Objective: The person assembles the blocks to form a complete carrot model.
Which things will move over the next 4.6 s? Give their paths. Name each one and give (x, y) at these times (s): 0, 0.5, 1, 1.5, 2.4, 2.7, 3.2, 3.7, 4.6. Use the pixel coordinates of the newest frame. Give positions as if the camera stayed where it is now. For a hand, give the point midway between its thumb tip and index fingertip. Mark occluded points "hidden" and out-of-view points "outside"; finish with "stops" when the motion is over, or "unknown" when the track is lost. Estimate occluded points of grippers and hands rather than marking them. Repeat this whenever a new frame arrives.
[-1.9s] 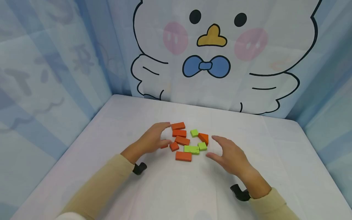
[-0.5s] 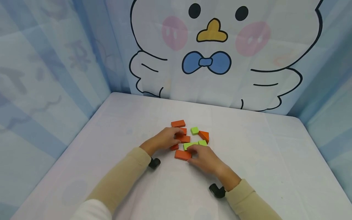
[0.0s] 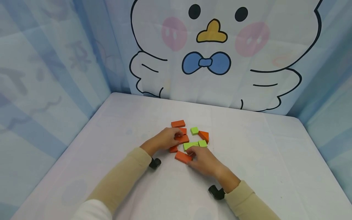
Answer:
orange rectangular block: (182, 139) (181, 137) (171, 141) (160, 155) (170, 159) (171, 158) (175, 155) (176, 153) (170, 154)
orange square block: (173, 149) (173, 149) (173, 149) (173, 149) (175, 147) (175, 146) (177, 143) stops
left hand: (183, 139) (181, 137) (172, 141) (161, 153) (170, 156) (171, 156) (175, 153) (176, 150) (170, 151)

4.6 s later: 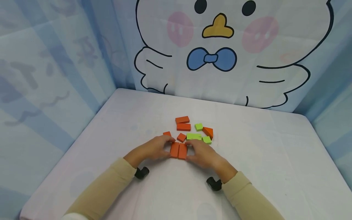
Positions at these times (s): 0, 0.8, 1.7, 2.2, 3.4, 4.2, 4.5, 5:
orange rectangular block: (184, 127) (184, 127) (182, 127) (182, 127) (189, 131) (192, 146) (192, 148) (189, 152)
right hand: (186, 150) (185, 146) (186, 124) (184, 125) (189, 131) (192, 144) (192, 146) (191, 149)

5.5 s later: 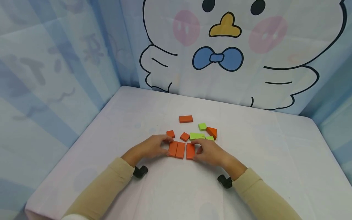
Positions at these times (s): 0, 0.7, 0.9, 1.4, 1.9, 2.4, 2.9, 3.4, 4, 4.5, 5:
green rectangular block: (197, 136) (197, 136) (197, 136) (197, 136) (197, 136) (197, 136) (197, 136) (197, 136) (198, 139) (190, 141) (187, 142)
orange square block: (185, 136) (185, 136) (185, 136) (185, 136) (185, 136) (186, 137) (186, 133) (188, 129) stops

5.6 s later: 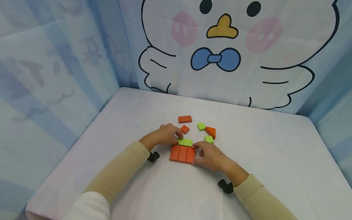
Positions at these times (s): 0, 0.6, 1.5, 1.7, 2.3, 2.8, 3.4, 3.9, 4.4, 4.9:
green square block: (209, 139) (209, 139) (209, 139) (208, 140) (205, 139) (198, 138) (195, 138) stops
right hand: (193, 153) (193, 153) (207, 143) (207, 143) (205, 137) (198, 137) (194, 137) stops

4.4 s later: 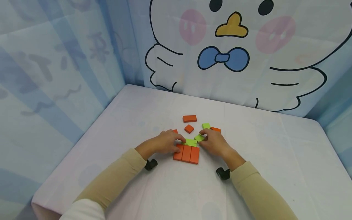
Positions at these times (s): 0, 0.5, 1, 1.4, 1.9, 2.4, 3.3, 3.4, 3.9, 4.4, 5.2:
green square block: (206, 126) (206, 126) (206, 126) (206, 126) (206, 126) (207, 126) (194, 123) (190, 124) (178, 135) (176, 138) (180, 134)
orange square block: hidden hidden hidden hidden (175, 134) (175, 134) (175, 134) (175, 134) (175, 132) (176, 130) (176, 125)
left hand: (184, 147) (184, 147) (184, 147) (186, 144) (198, 124) (206, 124) (194, 122) (191, 124) (179, 135) (177, 137) (180, 134)
right hand: (200, 137) (200, 138) (197, 144) stops

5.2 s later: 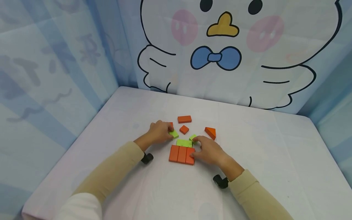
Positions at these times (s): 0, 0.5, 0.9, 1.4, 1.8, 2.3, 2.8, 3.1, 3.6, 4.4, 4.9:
orange square block: (170, 125) (170, 125) (170, 125) (170, 126) (169, 126) (167, 126) (168, 136) (173, 146) (176, 162) (177, 167) (178, 166)
left hand: (174, 135) (176, 136) (176, 136) (174, 129) (171, 125) (167, 126) (169, 135) (173, 145) (176, 160) (178, 165) (182, 161)

